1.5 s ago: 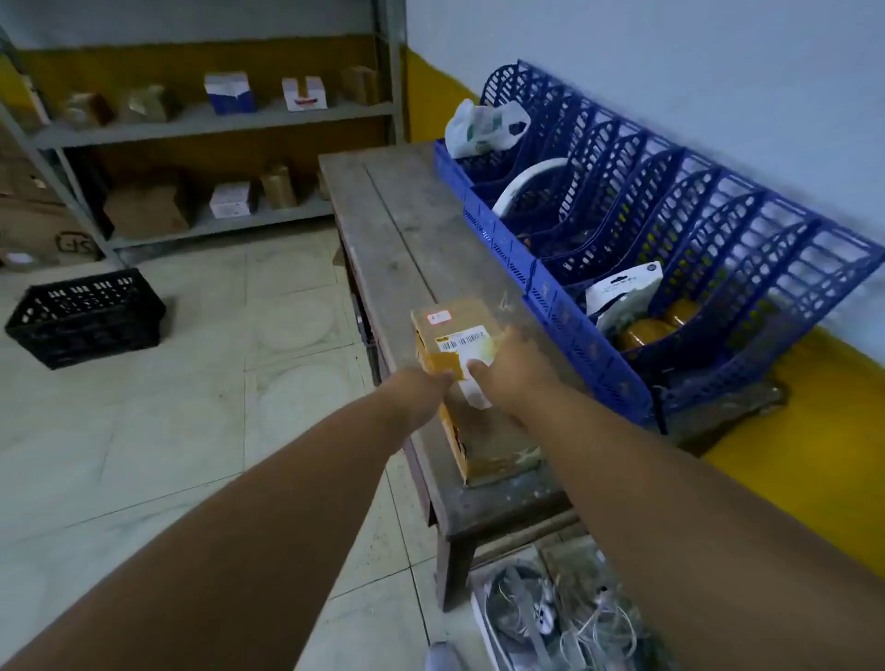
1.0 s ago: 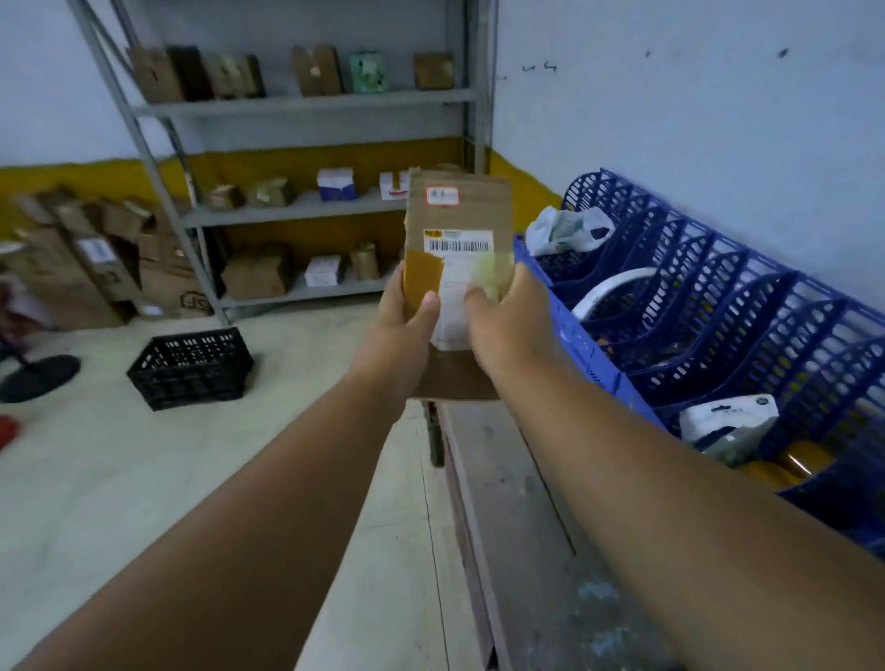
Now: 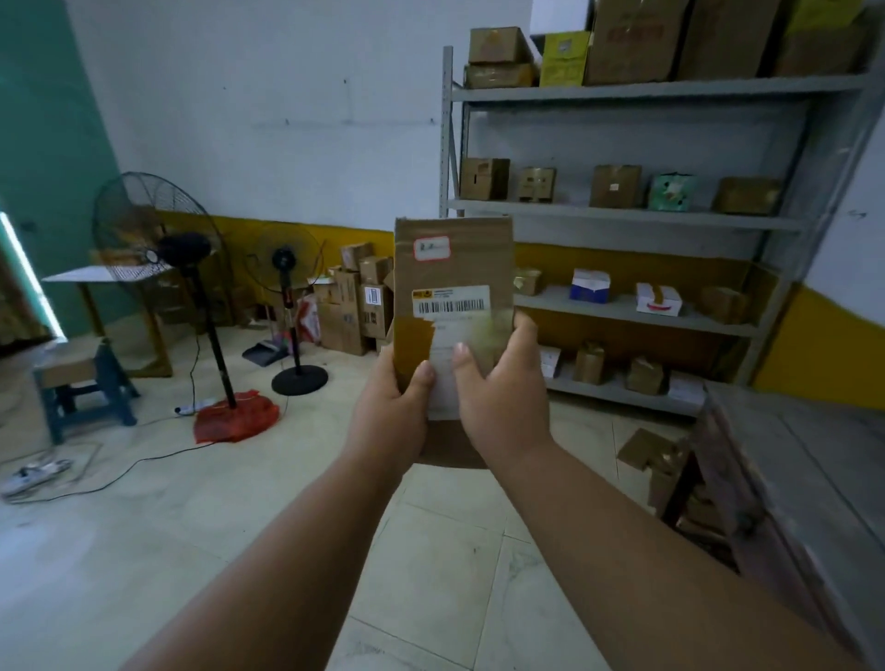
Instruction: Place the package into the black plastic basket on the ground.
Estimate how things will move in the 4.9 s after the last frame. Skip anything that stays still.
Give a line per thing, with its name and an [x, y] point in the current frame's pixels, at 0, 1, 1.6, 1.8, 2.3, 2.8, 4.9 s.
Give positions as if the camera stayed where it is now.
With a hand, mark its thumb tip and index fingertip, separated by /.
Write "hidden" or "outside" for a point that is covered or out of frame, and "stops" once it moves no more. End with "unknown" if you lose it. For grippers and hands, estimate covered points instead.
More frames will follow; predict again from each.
cardboard package with yellow tape: [454, 332] [402, 275] [422, 271] [410, 275] [402, 274] [404, 313] [396, 416]
left hand: [428, 357]/[430, 340] [387, 273]/[381, 264] [411, 262]/[400, 262] [408, 265]/[392, 262] [400, 267]/[392, 265] [397, 299]/[395, 299] [395, 408]/[397, 411]
right hand: [462, 338]/[510, 304] [406, 269]/[418, 265] [426, 262]/[435, 261] [415, 265]/[424, 266] [397, 263]/[411, 268] [402, 300]/[411, 303] [398, 413]/[400, 418]

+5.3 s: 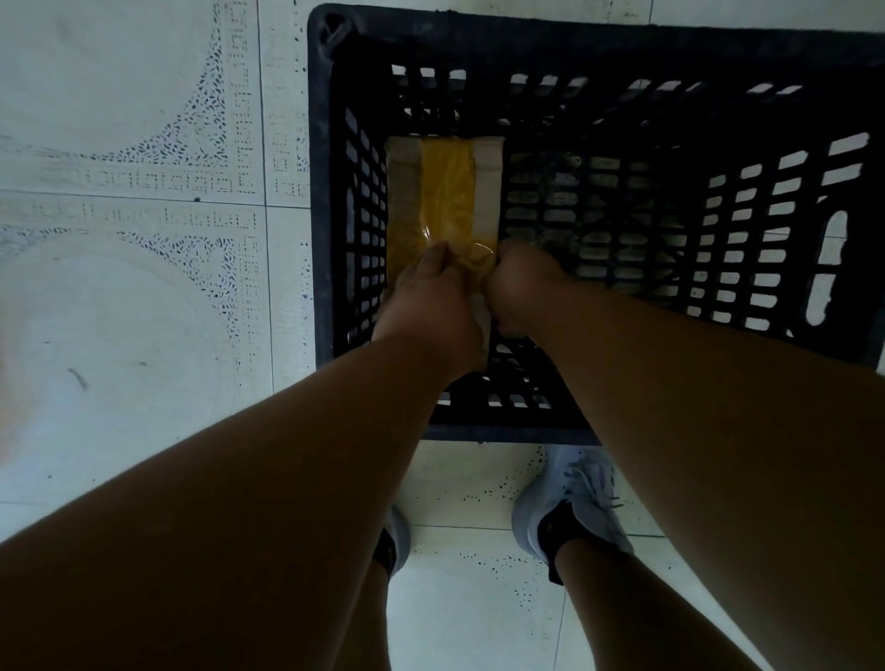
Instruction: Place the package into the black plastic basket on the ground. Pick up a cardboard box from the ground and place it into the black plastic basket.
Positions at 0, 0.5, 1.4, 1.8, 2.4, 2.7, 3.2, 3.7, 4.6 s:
cardboard package with yellow tape: [444, 228] [450, 278] [450, 278] [450, 278] hidden hidden hidden hidden hidden
left hand: [465, 307]/[465, 259] [454, 179]/[499, 107] unknown
right hand: [487, 287]/[492, 267] [596, 105]/[599, 75] unknown

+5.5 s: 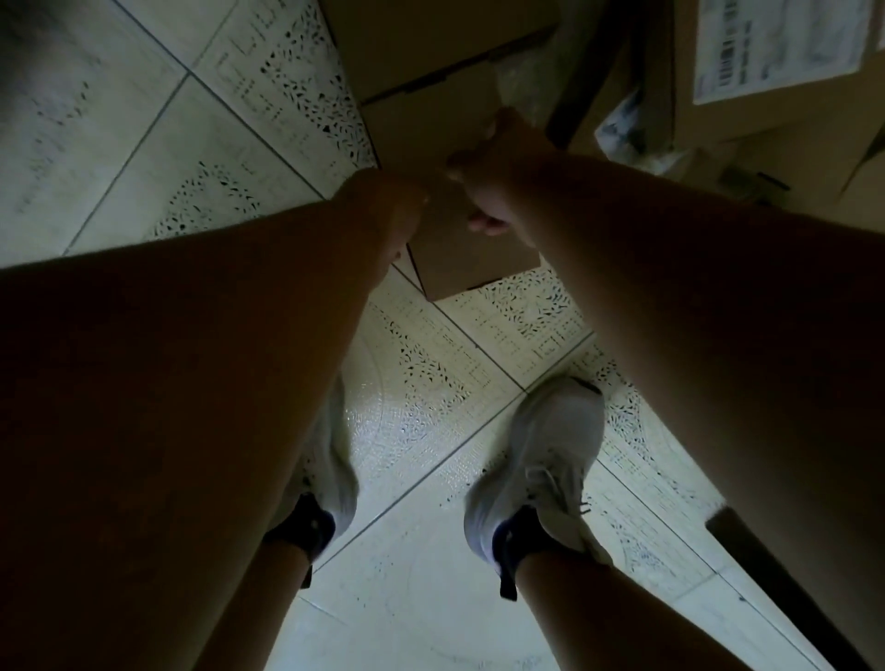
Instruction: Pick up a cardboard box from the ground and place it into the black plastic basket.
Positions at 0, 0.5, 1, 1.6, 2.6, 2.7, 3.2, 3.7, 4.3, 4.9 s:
flat brown box with shipping label: [449, 187] [355, 99] hidden hidden hidden hidden hidden hidden hidden hidden
right hand: [443, 158]/[479, 126] outside/[543, 40] unknown

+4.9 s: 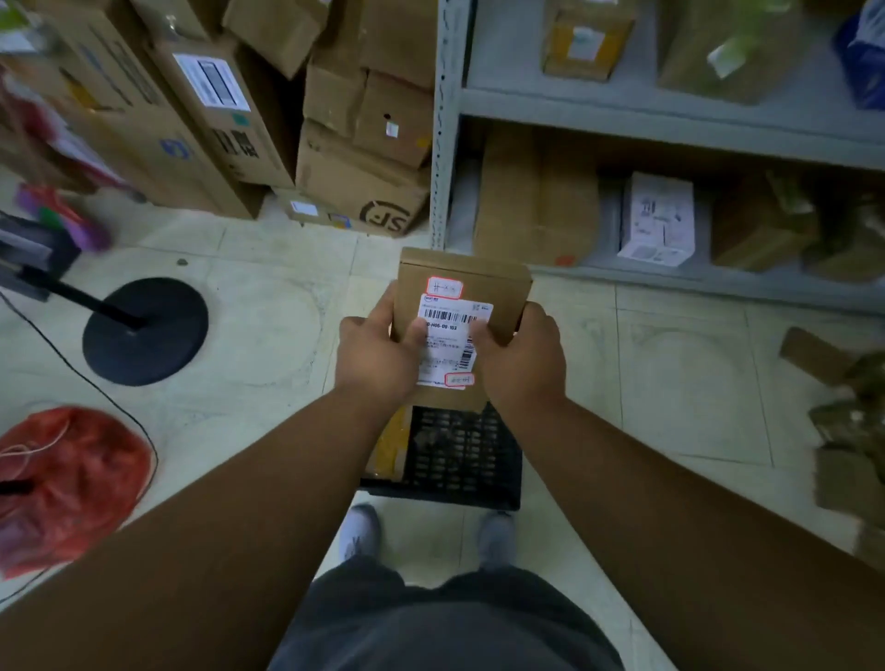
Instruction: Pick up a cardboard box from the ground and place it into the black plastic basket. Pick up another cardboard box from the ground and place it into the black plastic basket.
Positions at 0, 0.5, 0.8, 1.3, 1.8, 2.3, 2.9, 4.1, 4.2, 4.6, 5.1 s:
flat brown box with shipping label: [454, 332] [447, 419] [440, 441] [430, 443] [434, 450] [434, 450] [434, 450] hidden hidden hidden hidden
left hand: [417, 312]/[402, 286] [425, 419]/[429, 418] [430, 445]/[433, 439] [434, 466]/[428, 462] [428, 422]/[430, 411] [488, 284]/[492, 241] [725, 283]/[770, 228] outside outside outside outside
right hand: [474, 315]/[505, 313] [461, 413]/[477, 409] [450, 436]/[463, 432] [436, 443]/[438, 446] [448, 413]/[454, 401] [532, 274]/[561, 220] [854, 316]/outside outside outside outside outside

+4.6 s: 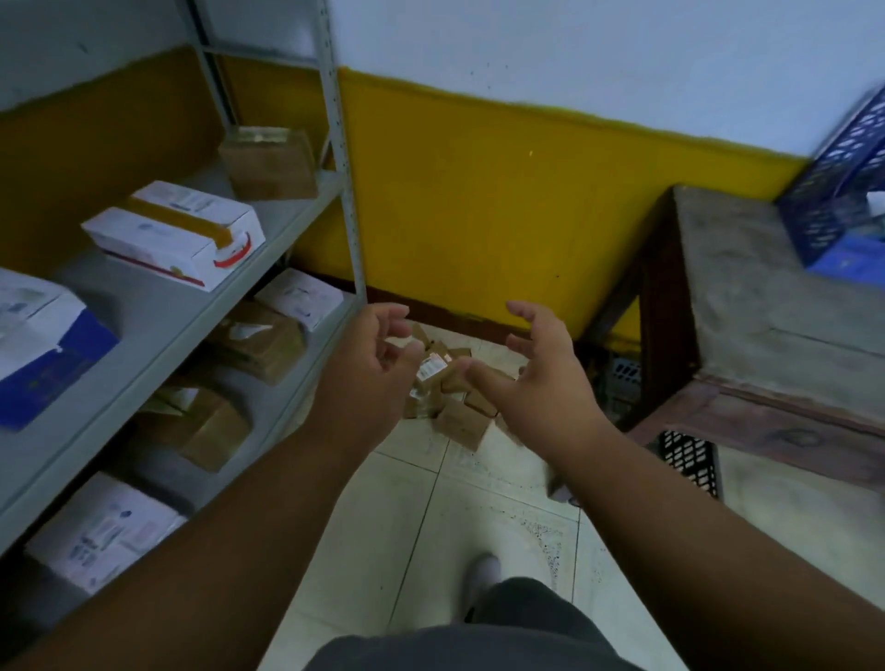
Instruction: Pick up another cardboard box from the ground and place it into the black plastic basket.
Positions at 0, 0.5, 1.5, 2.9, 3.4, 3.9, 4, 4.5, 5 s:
flat brown box with two red-edged stickers: [433, 368] [433, 368] [433, 368] [461, 134] [390, 105] [272, 216] [228, 283] hidden hidden
left hand: [416, 339]/[412, 311] [384, 223]/[385, 202] [423, 288]/[424, 286] [448, 125]/[448, 135] [372, 106]/[377, 109] [250, 221]/[231, 249] [193, 311]/[183, 325] unknown
right hand: [459, 359]/[507, 296] [403, 220]/[425, 190] [423, 299]/[439, 297] [476, 118]/[479, 140] [408, 90]/[412, 106] [278, 176]/[275, 200] [228, 236]/[231, 257] unknown

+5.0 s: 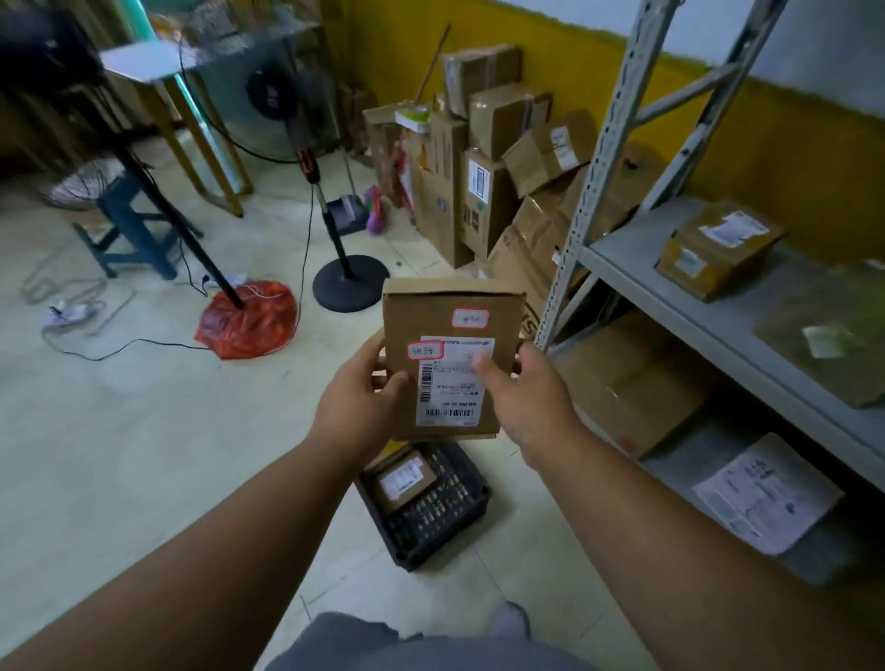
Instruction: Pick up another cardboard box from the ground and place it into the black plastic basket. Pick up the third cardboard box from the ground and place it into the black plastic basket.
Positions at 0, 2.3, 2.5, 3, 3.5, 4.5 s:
flat brown box with two red-edged stickers: [449, 360] [435, 517] [436, 519] [428, 524] stops
left hand: [405, 369]/[413, 327] [413, 496]/[416, 500] [410, 507]/[415, 507] [407, 486]/[429, 479] [403, 476]/[424, 466] [372, 469]/[393, 473]
right hand: [475, 352]/[480, 354] [416, 505]/[433, 512] [411, 511]/[426, 515] [429, 499]/[453, 493] [414, 493]/[435, 478] [350, 560]/[402, 612]

